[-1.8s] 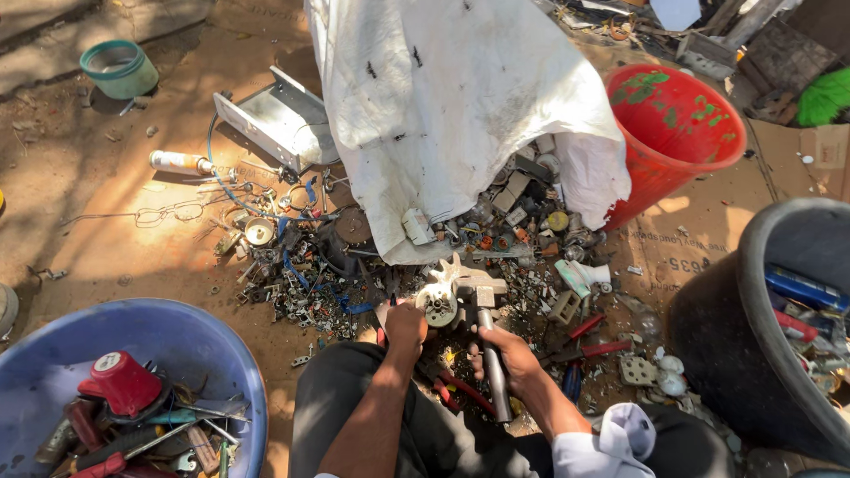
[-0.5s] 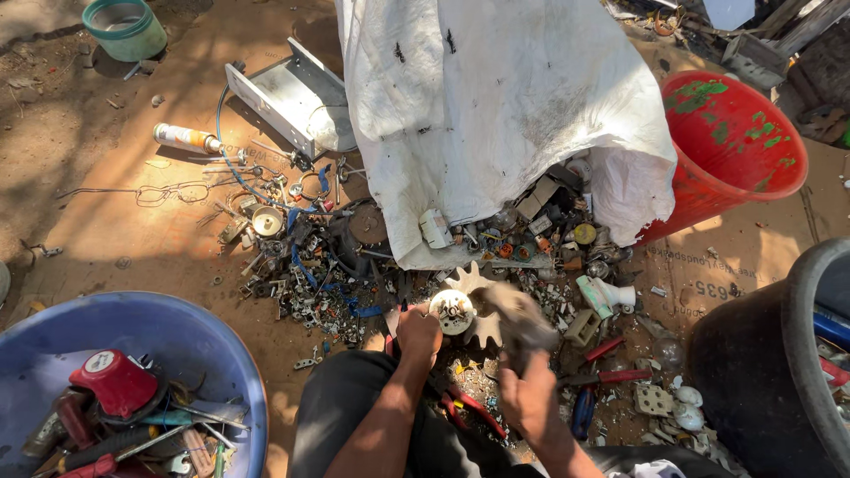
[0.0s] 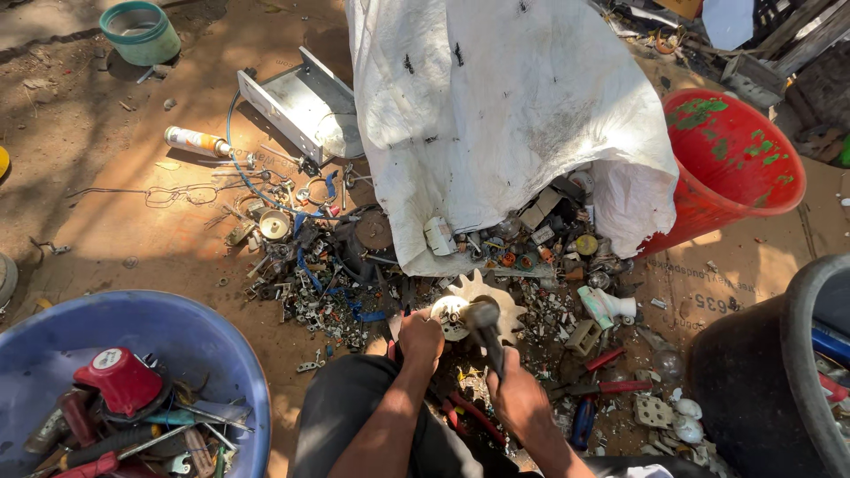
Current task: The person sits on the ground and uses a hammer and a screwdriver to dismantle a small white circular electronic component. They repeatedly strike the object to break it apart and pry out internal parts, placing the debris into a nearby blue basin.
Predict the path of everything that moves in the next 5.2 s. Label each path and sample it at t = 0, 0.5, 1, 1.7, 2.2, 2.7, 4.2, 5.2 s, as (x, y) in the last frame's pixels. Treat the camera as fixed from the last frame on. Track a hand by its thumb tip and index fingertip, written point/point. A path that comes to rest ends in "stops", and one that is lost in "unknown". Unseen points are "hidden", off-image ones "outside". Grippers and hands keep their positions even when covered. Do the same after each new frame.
hammer with dark handle: (491, 341) (493, 335) (491, 340) (546, 341) (560, 351) (571, 354) (537, 336) (497, 351)
right hand: (495, 362)/(504, 345) (494, 357)/(495, 366) (490, 365)/(502, 354) (518, 360)/(528, 354) (521, 365)/(530, 362) (528, 367)/(534, 361) (529, 365)/(535, 355) (496, 373)/(502, 373)

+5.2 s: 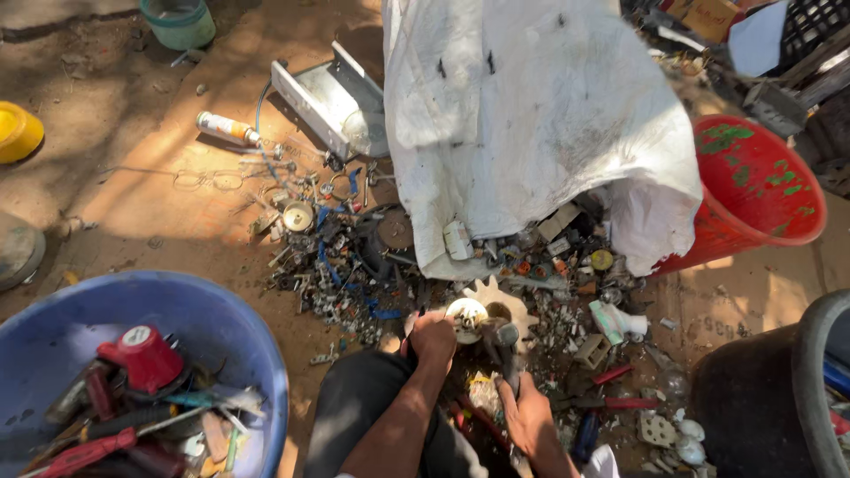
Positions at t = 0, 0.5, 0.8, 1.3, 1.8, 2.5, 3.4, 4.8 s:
hammer with dark handle: (506, 356) (528, 404) outside stops
white circular component: (466, 320) (473, 316) (494, 352) (502, 371) (484, 364) hidden hidden (497, 382)
small dark inner part: hidden hidden hidden hidden hidden (493, 357) (486, 345) (476, 347)
left hand: (451, 316)/(449, 316) (458, 313)/(462, 305) (483, 342)/(487, 333) (503, 376)/(500, 362) (463, 356)/(476, 357) (514, 393)/(524, 380) (485, 357)/(490, 357) (465, 339)/(459, 335)
right hand: (503, 378)/(508, 379) (508, 381)/(506, 402) (539, 379)/(533, 363) (519, 389)/(519, 378) (547, 385)/(517, 381) (526, 398)/(521, 356) (531, 403)/(525, 356) (538, 388)/(544, 385)

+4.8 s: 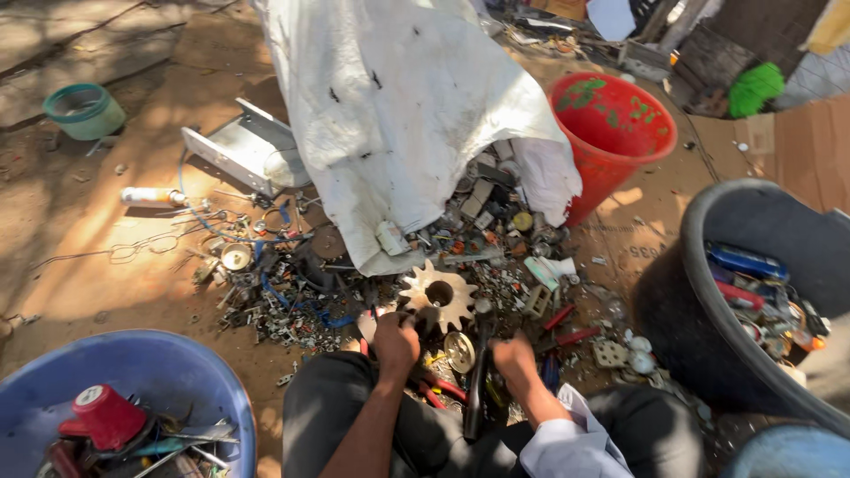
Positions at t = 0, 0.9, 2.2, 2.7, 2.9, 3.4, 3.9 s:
hammer with dark handle: (478, 372) (429, 269) (439, 282) (471, 314) (460, 315) (466, 299) (466, 299)
small dark inner part: (425, 319) (408, 307) (401, 307) (404, 301) (403, 298) (423, 308) (455, 325)
left hand: (413, 315)/(408, 313) (407, 300)/(405, 299) (408, 300)/(405, 295) (408, 297)/(406, 293) (402, 290)/(403, 286) (410, 294)/(414, 290) (449, 326)/(449, 327)
right hand: (488, 340)/(495, 337) (446, 310)/(452, 295) (448, 305)/(451, 302) (464, 314)/(479, 318) (455, 320)/(465, 312) (438, 317)/(436, 310) (458, 326)/(456, 323)

